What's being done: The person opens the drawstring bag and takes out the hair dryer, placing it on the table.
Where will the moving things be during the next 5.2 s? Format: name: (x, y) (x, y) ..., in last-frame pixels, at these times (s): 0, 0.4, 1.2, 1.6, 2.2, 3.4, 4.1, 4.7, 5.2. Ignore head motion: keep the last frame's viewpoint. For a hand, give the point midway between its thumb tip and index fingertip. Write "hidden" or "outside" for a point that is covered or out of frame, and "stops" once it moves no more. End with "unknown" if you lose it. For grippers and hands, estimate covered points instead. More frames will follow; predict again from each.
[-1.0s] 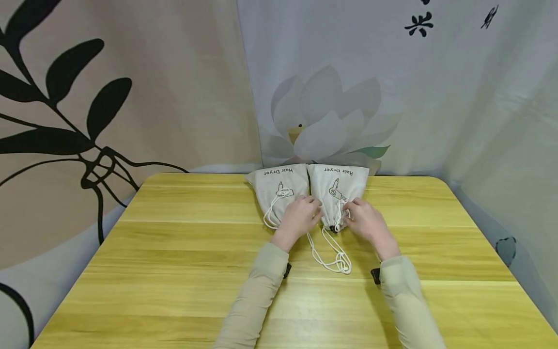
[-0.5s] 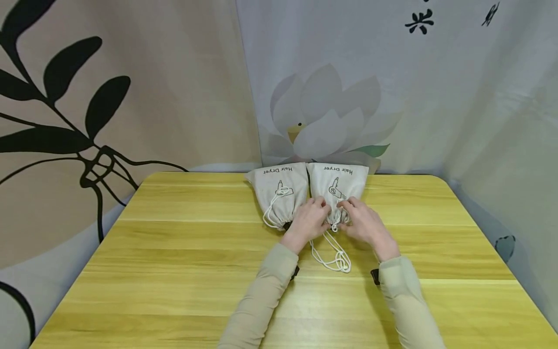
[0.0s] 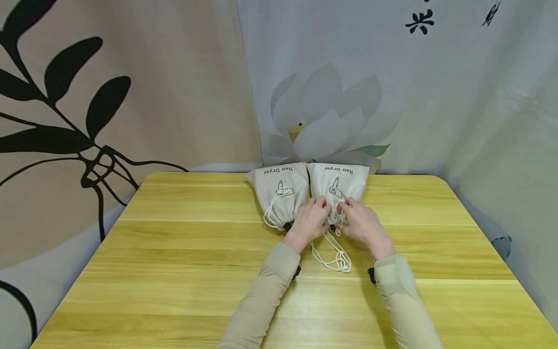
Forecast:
right hand: (332, 220) (333, 219) (337, 212) (339, 211) (341, 211) (343, 210) (345, 210) stops

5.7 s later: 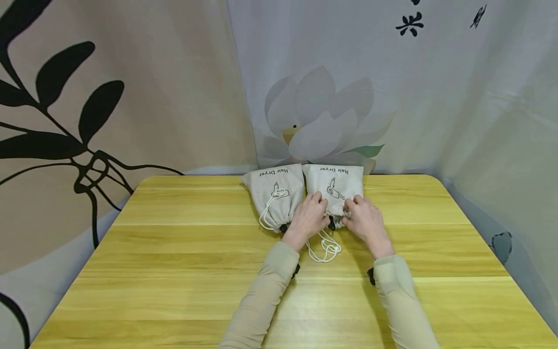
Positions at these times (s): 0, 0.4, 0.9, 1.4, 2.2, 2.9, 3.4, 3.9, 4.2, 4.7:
right hand: (341, 215) (343, 214) (346, 213) (351, 213) (354, 213) (357, 213) (359, 213) (362, 214) stops

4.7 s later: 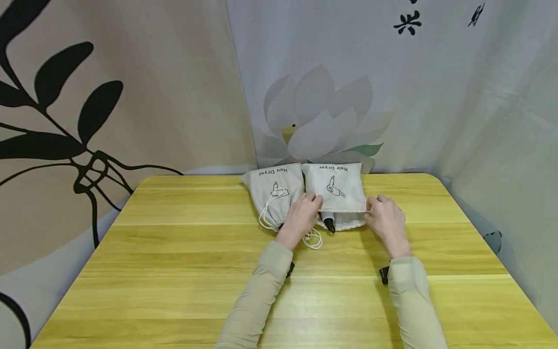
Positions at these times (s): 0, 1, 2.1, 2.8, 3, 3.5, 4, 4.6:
white hair dryer with black cord: (328, 218) (328, 218) (328, 218) (328, 218) (330, 214) (332, 212) (340, 215) (350, 220)
left hand: (312, 209) (309, 208) (313, 211) (316, 212) (316, 215) (315, 215) (317, 214) (325, 221)
right hand: (363, 213) (368, 213) (356, 216) (324, 216) (323, 218) (326, 218) (335, 217) (346, 222)

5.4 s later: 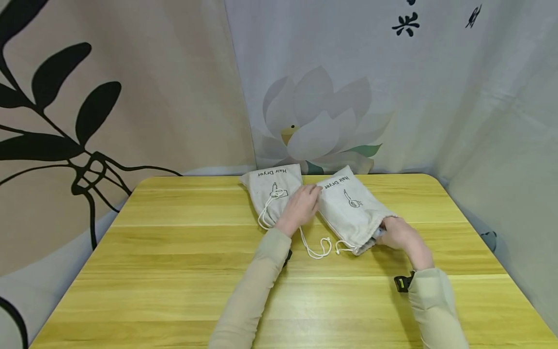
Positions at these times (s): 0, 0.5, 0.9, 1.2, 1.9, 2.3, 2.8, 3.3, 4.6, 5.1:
white hair dryer with black cord: (377, 233) (378, 232) (382, 232) (385, 234) stops
left hand: (314, 194) (308, 192) (307, 195) (307, 195) (314, 201) (324, 200) (323, 201) (324, 205) (325, 208) (325, 210)
right hand: (370, 232) (367, 230) (371, 232) (378, 235) (376, 236) (376, 234) (380, 235) (387, 237) stops

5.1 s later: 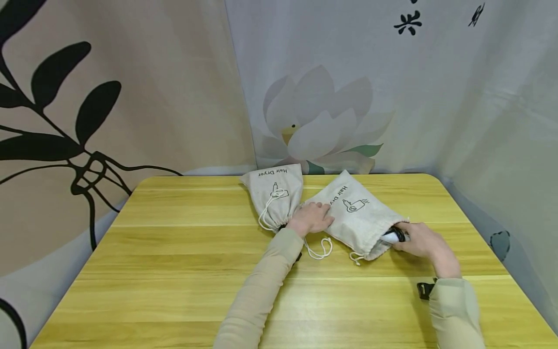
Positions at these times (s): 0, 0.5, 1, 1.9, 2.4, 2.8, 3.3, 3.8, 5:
white hair dryer with black cord: (390, 237) (391, 236) (390, 236) (392, 236) (391, 235) (390, 235) (385, 233) (383, 233) (377, 232)
left hand: (326, 211) (325, 211) (325, 213) (332, 223) (336, 226) (336, 224) (332, 221) (331, 219) (334, 217)

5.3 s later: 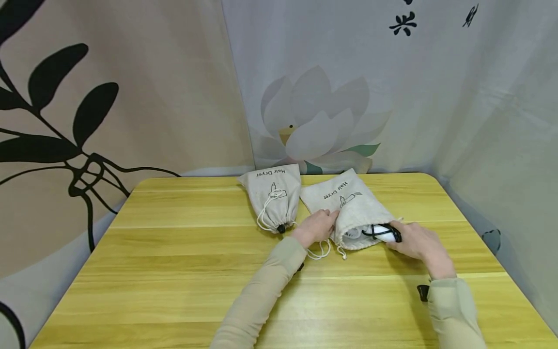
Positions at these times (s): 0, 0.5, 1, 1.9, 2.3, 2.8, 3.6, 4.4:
white hair dryer with black cord: (373, 232) (371, 233) (366, 233) (363, 237) (363, 239) (367, 247) (371, 253) (369, 222)
right hand: (382, 233) (384, 235) (384, 237) (386, 241) (386, 244) (392, 254) (399, 255) (397, 237)

